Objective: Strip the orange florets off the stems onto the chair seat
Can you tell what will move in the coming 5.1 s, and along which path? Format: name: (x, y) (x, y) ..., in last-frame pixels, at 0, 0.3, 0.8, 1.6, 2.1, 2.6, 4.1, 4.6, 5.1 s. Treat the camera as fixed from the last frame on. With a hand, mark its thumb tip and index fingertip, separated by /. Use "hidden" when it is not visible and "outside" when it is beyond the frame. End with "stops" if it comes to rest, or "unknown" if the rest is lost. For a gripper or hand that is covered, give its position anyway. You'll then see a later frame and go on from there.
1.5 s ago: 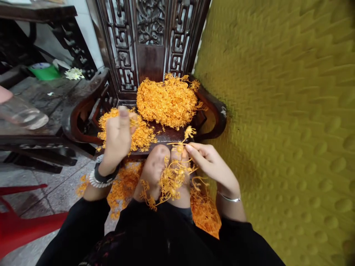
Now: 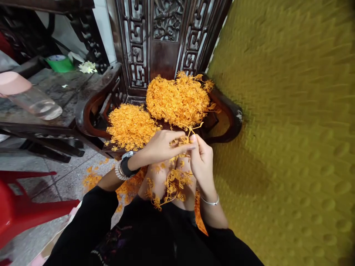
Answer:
orange floret stem: (184, 143) (251, 145) (187, 148) (183, 139) (178, 152) (260, 133) (183, 136) (182, 131) (178, 146)
left hand: (195, 149)/(179, 150) (95, 110)/(105, 122) (165, 130)/(171, 142) (151, 134)/(151, 148) (182, 144)/(177, 136) (125, 149)/(127, 169) (131, 107)/(133, 109) (149, 117)/(152, 108) (159, 119)/(160, 132)
right hand: (190, 137)/(189, 151) (276, 149)/(257, 160) (212, 137)/(207, 152) (198, 127)/(196, 133) (186, 138)/(183, 145) (263, 129)/(262, 144) (205, 128)/(198, 138) (202, 129)/(195, 139) (183, 148)/(179, 159)

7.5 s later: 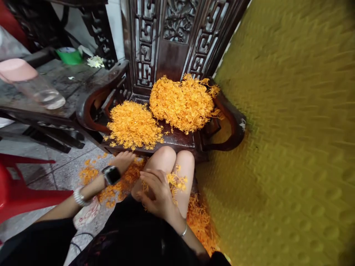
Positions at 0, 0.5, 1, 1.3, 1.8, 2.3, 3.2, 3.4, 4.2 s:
orange floret stem: (172, 185) (166, 191) (165, 191) (170, 186) (176, 191) (180, 184) (160, 171) (149, 182) (166, 148)
left hand: (147, 159)/(148, 151) (175, 170)/(174, 166) (170, 175)/(171, 171) (170, 174)/(172, 172) (178, 173)/(175, 179) (168, 166)/(170, 165) (147, 174)/(149, 172) (142, 170)/(144, 168) (140, 170)/(145, 159)
right hand: (141, 192)/(140, 175) (172, 178)/(170, 166) (176, 173)/(173, 162) (184, 168)/(180, 165) (197, 160)/(192, 159) (187, 171)/(187, 186) (159, 171)/(161, 165) (154, 180)/(153, 182) (167, 153)/(165, 154)

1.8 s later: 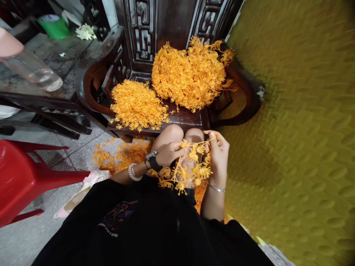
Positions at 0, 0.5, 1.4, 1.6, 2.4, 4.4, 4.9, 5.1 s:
orange floret stem: (187, 166) (191, 159) (170, 149) (160, 160) (174, 127) (201, 153) (197, 146) (205, 147)
left hand: (189, 148)/(186, 155) (178, 143)/(180, 143) (158, 152)/(159, 150) (153, 148)/(154, 146) (151, 148)/(154, 139) (178, 150)/(181, 140) (180, 144)/(183, 142) (180, 148)/(181, 145)
right hand: (209, 134)/(203, 135) (199, 146)/(199, 159) (169, 149)/(171, 143) (165, 157)/(164, 159) (176, 131)/(174, 133) (205, 152)/(199, 143) (215, 137)/(210, 145) (232, 135)/(226, 139)

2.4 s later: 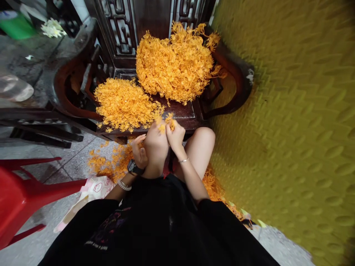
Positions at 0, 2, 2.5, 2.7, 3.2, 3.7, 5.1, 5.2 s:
orange floret stem: (166, 123) (197, 147) (191, 140) (199, 140) (204, 138) (161, 153) (172, 151) (166, 154)
left hand: (143, 149)/(146, 138) (171, 147)/(173, 136) (173, 141)/(176, 138) (173, 145)/(173, 141) (174, 153)/(171, 152) (153, 153)/(150, 157) (138, 123)/(134, 115) (135, 116)/(141, 112)
right hand: (168, 127)/(166, 129) (199, 145)/(193, 137) (207, 129)/(203, 138) (224, 124)/(218, 130) (249, 113)/(235, 120) (167, 145)/(164, 141) (194, 151)/(189, 158) (174, 165)/(170, 161)

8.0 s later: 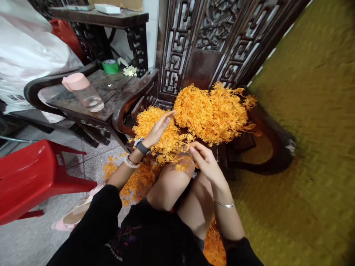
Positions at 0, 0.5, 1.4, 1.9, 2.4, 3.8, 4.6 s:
orange floret stem: (177, 150) (180, 183) (216, 190) (213, 186) (207, 178) hidden hidden
left hand: (170, 119)/(176, 112) (178, 157)/(171, 163) (170, 118)/(165, 114) (216, 191)/(219, 183) (198, 179)/(190, 190) (212, 121)/(206, 123) (202, 125)/(206, 138)
right hand: (188, 147)/(186, 152) (188, 176)/(188, 184) (235, 176)/(224, 176) (228, 164)/(223, 170) (218, 146)/(227, 166) (208, 127)/(204, 124) (214, 137)/(216, 151)

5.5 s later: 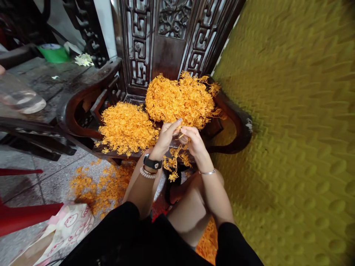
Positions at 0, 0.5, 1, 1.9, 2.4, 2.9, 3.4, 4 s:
left hand: (183, 118)/(173, 133) (182, 119)/(184, 121) (201, 148)/(191, 132) (180, 123)/(181, 127) (168, 113)/(172, 129) (170, 117)/(177, 124) (185, 122)/(183, 130) (139, 103)/(141, 109)
right hand: (180, 128)/(185, 138) (203, 115)/(192, 126) (198, 118)/(194, 119) (186, 121)/(190, 119) (192, 124)/(195, 119) (190, 118)/(192, 116) (190, 121)/(191, 117) (198, 112)/(197, 115)

